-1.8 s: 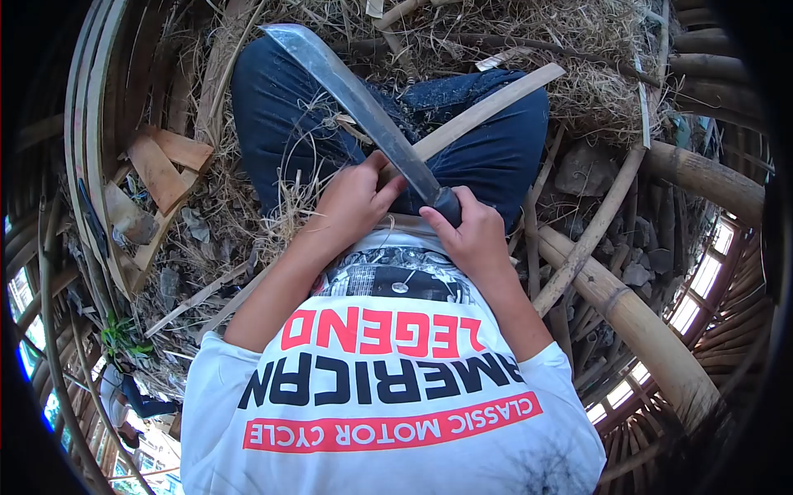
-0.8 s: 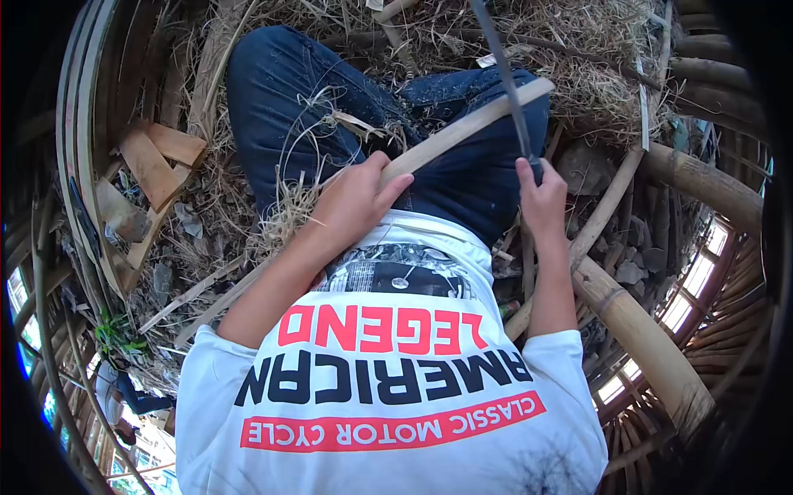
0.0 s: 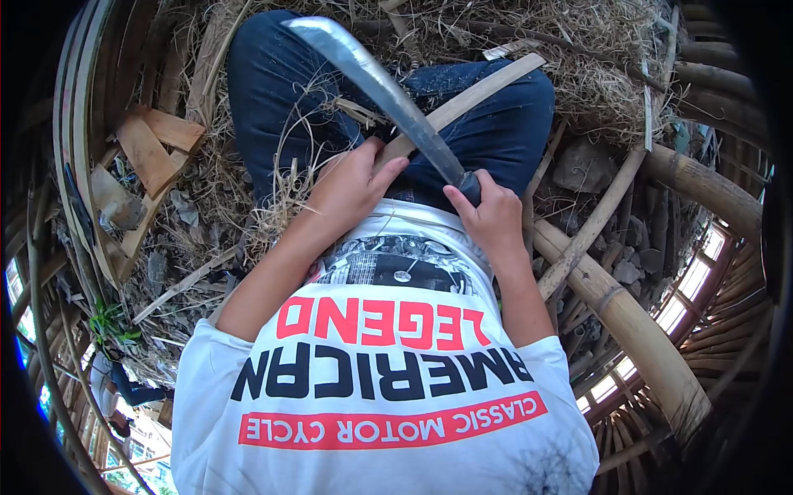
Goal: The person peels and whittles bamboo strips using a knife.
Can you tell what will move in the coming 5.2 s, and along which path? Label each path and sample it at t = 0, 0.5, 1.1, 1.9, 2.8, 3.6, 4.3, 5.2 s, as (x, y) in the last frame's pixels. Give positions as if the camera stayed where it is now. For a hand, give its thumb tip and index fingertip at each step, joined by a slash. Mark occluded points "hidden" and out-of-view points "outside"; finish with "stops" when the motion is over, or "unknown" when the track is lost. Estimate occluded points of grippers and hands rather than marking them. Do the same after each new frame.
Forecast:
machete with black handle: (392, 99) (491, 79) (567, 72) (381, 100) (412, 102) (422, 102) (423, 97) (462, 88)
flat bamboo strip: (446, 114) (440, 130) (450, 125) (442, 115) (436, 115) (435, 121) (420, 131) (366, 172)
curled bamboo shaving: (357, 110) (357, 110) (357, 110) (357, 110) (357, 110) (357, 110) (357, 110) (289, 186)
left hand: (401, 162)/(380, 156) (402, 171)/(378, 170) (401, 172)/(374, 173) (402, 165)/(380, 158) (402, 166)/(379, 154) (396, 170)/(375, 158) (381, 184)/(361, 175) (326, 233)/(311, 225)
right hand: (447, 186)/(475, 188) (506, 150)/(516, 164) (560, 127)/(553, 148) (439, 194)/(463, 195) (455, 187)/(473, 194) (455, 180)/(476, 188) (455, 176)/(476, 184) (472, 152)/(485, 170)

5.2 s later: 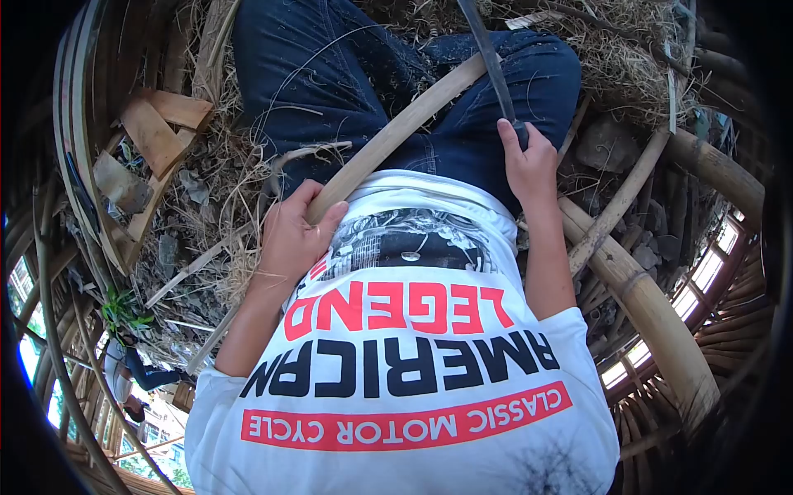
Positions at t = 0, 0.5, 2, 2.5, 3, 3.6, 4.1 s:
machete with black handle: (488, 54) (448, 67) (613, 43) (415, 50) (401, 56) (393, 67) (387, 79)
flat bamboo strip: (387, 140) (408, 127) (469, 37) (483, 60) (478, 63) (468, 69) (464, 71)
curled bamboo shaving: (304, 151) (342, 197) (406, 145) (421, 108) (431, 109) (423, 119) (422, 124)
left hand: (344, 206)/(327, 198) (364, 192)/(348, 182) (429, 151)/(392, 130) (437, 125)/(416, 118) (423, 119)/(432, 107) (405, 128)/(413, 116) (404, 134)/(408, 122)
right hand: (500, 121)/(512, 141) (488, 152)/(506, 162) (581, 162)/(552, 174) (474, 166)/(492, 162) (466, 160)/(490, 160) (456, 163)/(485, 161) (454, 167)/(481, 161)

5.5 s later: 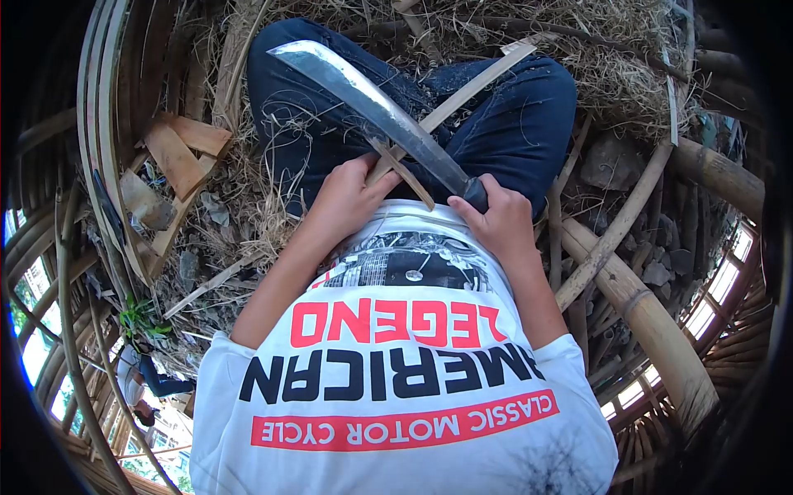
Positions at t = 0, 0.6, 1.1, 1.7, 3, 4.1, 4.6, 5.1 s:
machete with black handle: (387, 116) (435, 96) (423, 88) (479, 68) (379, 121) (408, 102) (405, 102) (448, 82)
flat bamboo strip: (436, 118) (407, 149) (371, 184) (352, 121) (461, 99) (420, 147) (412, 149) (385, 175)
curled bamboo shaving: (404, 173) (379, 208) (356, 235) (332, 185) (462, 145) (415, 198) (411, 199) (377, 215)
left hand: (391, 175)/(383, 169) (358, 223)/(353, 218) (333, 258)/(323, 251) (330, 227)/(310, 232) (424, 181)/(402, 166) (386, 225)/(374, 212) (376, 225)/(365, 215) (347, 243)/(334, 237)
right hand: (454, 197)/(479, 193) (465, 179)/(487, 186) (463, 176)/(486, 186) (496, 168)/(506, 183) (454, 213)/(491, 208) (461, 197)/(485, 199) (459, 195)/(484, 200) (479, 167)/(492, 184)

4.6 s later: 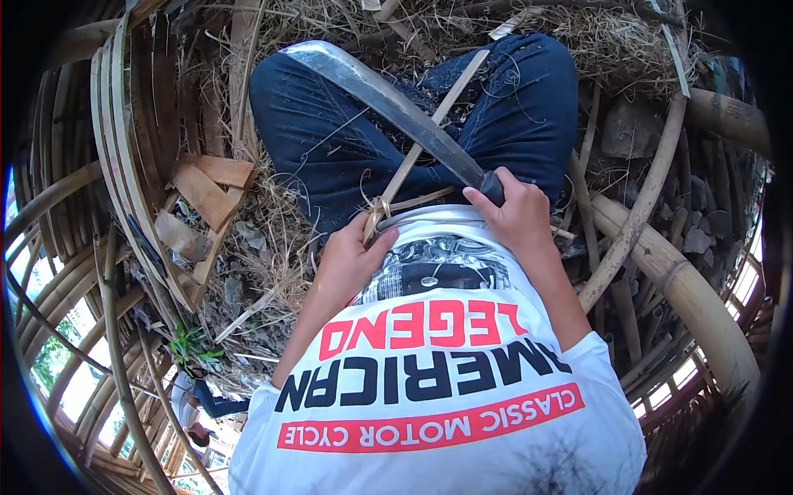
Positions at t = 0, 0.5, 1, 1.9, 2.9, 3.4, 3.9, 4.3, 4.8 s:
machete with black handle: (399, 109) (435, 80) (454, 54) (390, 4) outside outside outside outside outside
flat bamboo strip: (415, 152) (394, 182) (390, 152) (336, 62) (433, 40) (486, 49) (509, 74) (519, 102) (508, 99)
curled bamboo shaving: (415, 202) (385, 222) (372, 210) (427, 148) hidden hidden hidden hidden hidden
left hand: (392, 232)/(382, 223) (367, 253)/(356, 248) (356, 235)/(345, 220) (336, 171)/(305, 177) (377, 175)/(355, 159) (420, 150)/(388, 131) (433, 153)/(403, 130) (449, 164)/(417, 145) (439, 152)/(384, 96)
right hand: (467, 190)/(496, 191) (481, 158)/(501, 173) (492, 145)/(510, 158) (490, 185)/(502, 164) (629, 85)/(637, 82) (483, 151)/(521, 145) (461, 141)/(478, 142) (504, 129)/(522, 122) (504, 161)/(524, 147)

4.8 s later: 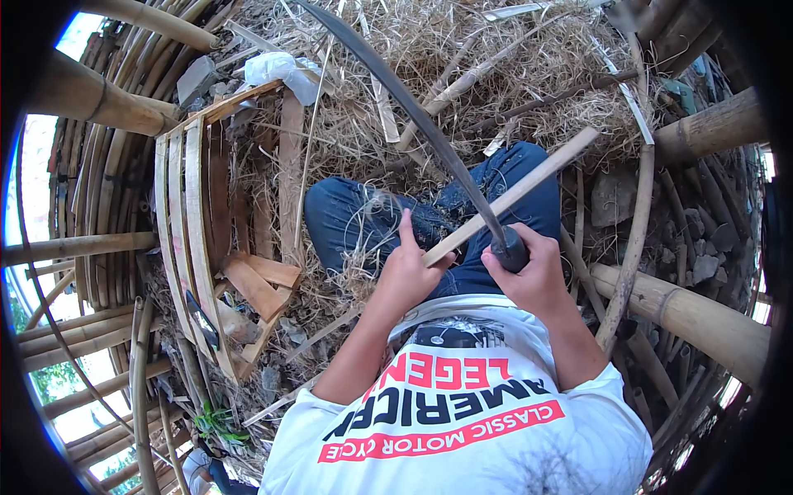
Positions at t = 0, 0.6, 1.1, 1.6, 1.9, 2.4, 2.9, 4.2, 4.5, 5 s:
machete with black handle: (428, 126) (431, 141) (435, 154) (398, 217) (400, 212) (405, 220) (520, 133) (507, 134) (531, 131) (464, 170)
flat bamboo strip: (493, 210) (486, 204) (493, 215) (480, 199) (478, 202) (481, 204) (448, 211) (481, 203) (481, 210) (474, 208)
left hand: (448, 257)/(408, 220) (444, 257)/(425, 225) (450, 267)/(421, 223) (438, 254)/(436, 234) (441, 256)/(436, 252) (440, 258)/(441, 252) (427, 267)/(422, 278) (454, 297)/(425, 289) (455, 302)/(426, 291) (457, 290)/(425, 279)
right hand: (486, 257)/(498, 244) (490, 263)/(502, 251) (489, 267)/(501, 256) (464, 281)/(487, 267) (468, 277)/(494, 260) (474, 274)/(502, 255) (550, 210)/(563, 211) (557, 206)/(518, 239) (574, 201)/(531, 234) (530, 230)/(501, 268)

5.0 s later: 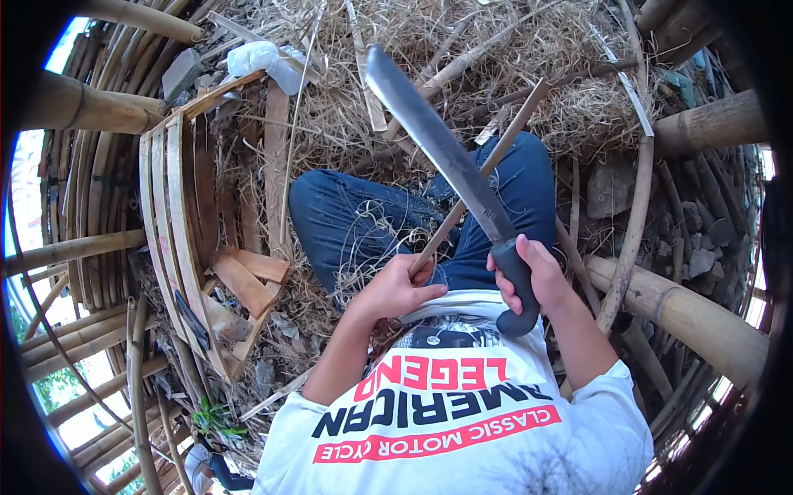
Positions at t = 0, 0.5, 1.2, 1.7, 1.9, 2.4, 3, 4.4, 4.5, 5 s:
machete with black handle: (452, 163) (497, 140) (545, 118) (571, 96) (563, 100) (560, 101) (541, 120) (505, 152) (467, 165) (453, 177)
flat bamboo strip: (463, 203) (475, 199) (480, 206) (492, 189) (484, 199) (484, 204) (486, 202) (480, 189) (478, 190) (485, 178)
left hand: (446, 289)/(412, 278) (451, 294)/(419, 282) (447, 305)/(417, 289) (450, 302)/(416, 288) (444, 308)/(410, 292) (440, 311)/(409, 295) (443, 310)/(417, 297) (454, 294)/(429, 282) (450, 291)/(426, 278) (459, 284)/(432, 272)
right hand: (523, 229)/(492, 268) (542, 215)/(503, 251) (542, 221)/(538, 210) (589, 181)/(574, 176) (589, 187)/(569, 188) (589, 194)/(574, 199) (574, 221)/(561, 222) (540, 252)/(532, 244) (530, 264)/(526, 256) (521, 271)/(517, 267)

